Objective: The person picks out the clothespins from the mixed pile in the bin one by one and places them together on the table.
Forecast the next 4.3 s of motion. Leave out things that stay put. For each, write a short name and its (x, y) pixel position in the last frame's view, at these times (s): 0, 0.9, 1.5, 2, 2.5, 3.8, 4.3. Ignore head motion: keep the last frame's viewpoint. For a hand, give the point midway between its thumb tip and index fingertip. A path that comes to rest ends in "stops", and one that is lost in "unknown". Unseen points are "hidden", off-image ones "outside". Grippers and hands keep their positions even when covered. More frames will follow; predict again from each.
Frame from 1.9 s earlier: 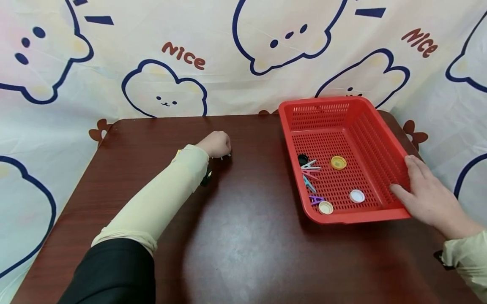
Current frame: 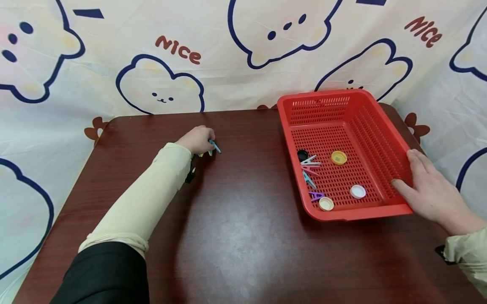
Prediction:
left hand: (208, 145) (196, 137) (193, 142) (203, 141) (209, 145) (213, 130) (206, 134)

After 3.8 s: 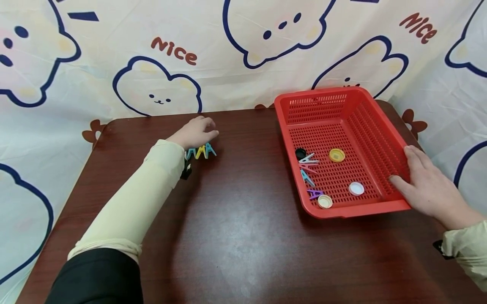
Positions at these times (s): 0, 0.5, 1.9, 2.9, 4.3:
left hand: (211, 131) (203, 134) (217, 111) (312, 109) (321, 156)

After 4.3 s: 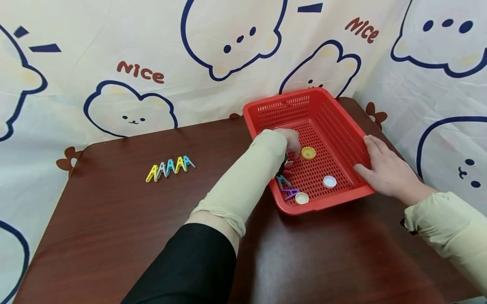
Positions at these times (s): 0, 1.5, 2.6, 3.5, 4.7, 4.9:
pale grey clothespin: (288, 162) (295, 161) (306, 118) (294, 114) (217, 116) (209, 121)
left hand: (291, 155) (295, 160) (301, 115) (285, 108) (208, 109) (200, 114)

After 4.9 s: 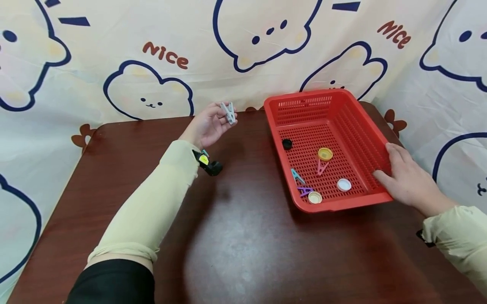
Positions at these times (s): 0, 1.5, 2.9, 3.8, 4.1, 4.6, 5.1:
pale grey clothespin: (229, 113) (169, 148) (150, 173) (160, 176) stops
left hand: (223, 105) (164, 142) (148, 163) (147, 165) (154, 170) stops

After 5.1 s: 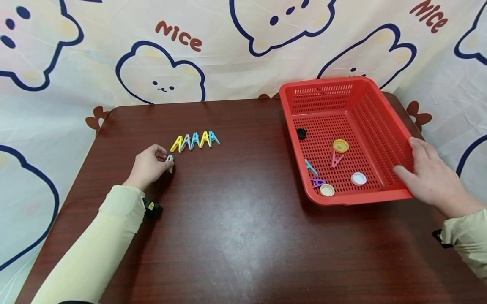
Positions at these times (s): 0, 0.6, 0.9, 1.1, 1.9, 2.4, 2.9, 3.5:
left hand: (165, 159) (163, 152) (163, 127) (189, 107) (309, 115) (352, 145) (357, 168) (354, 149)

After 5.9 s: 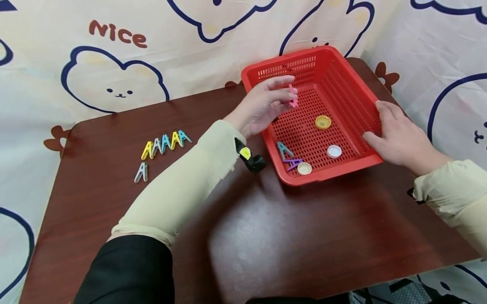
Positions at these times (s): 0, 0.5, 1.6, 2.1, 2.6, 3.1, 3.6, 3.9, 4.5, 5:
pink clothespin: (293, 96) (244, 97) (196, 140) (176, 152) (152, 162) (151, 167) (160, 174) (163, 173) (167, 171) (162, 169)
left hand: (290, 83) (237, 88) (190, 131) (168, 145) (141, 154) (136, 157) (149, 161) (161, 165) (169, 169) (161, 167)

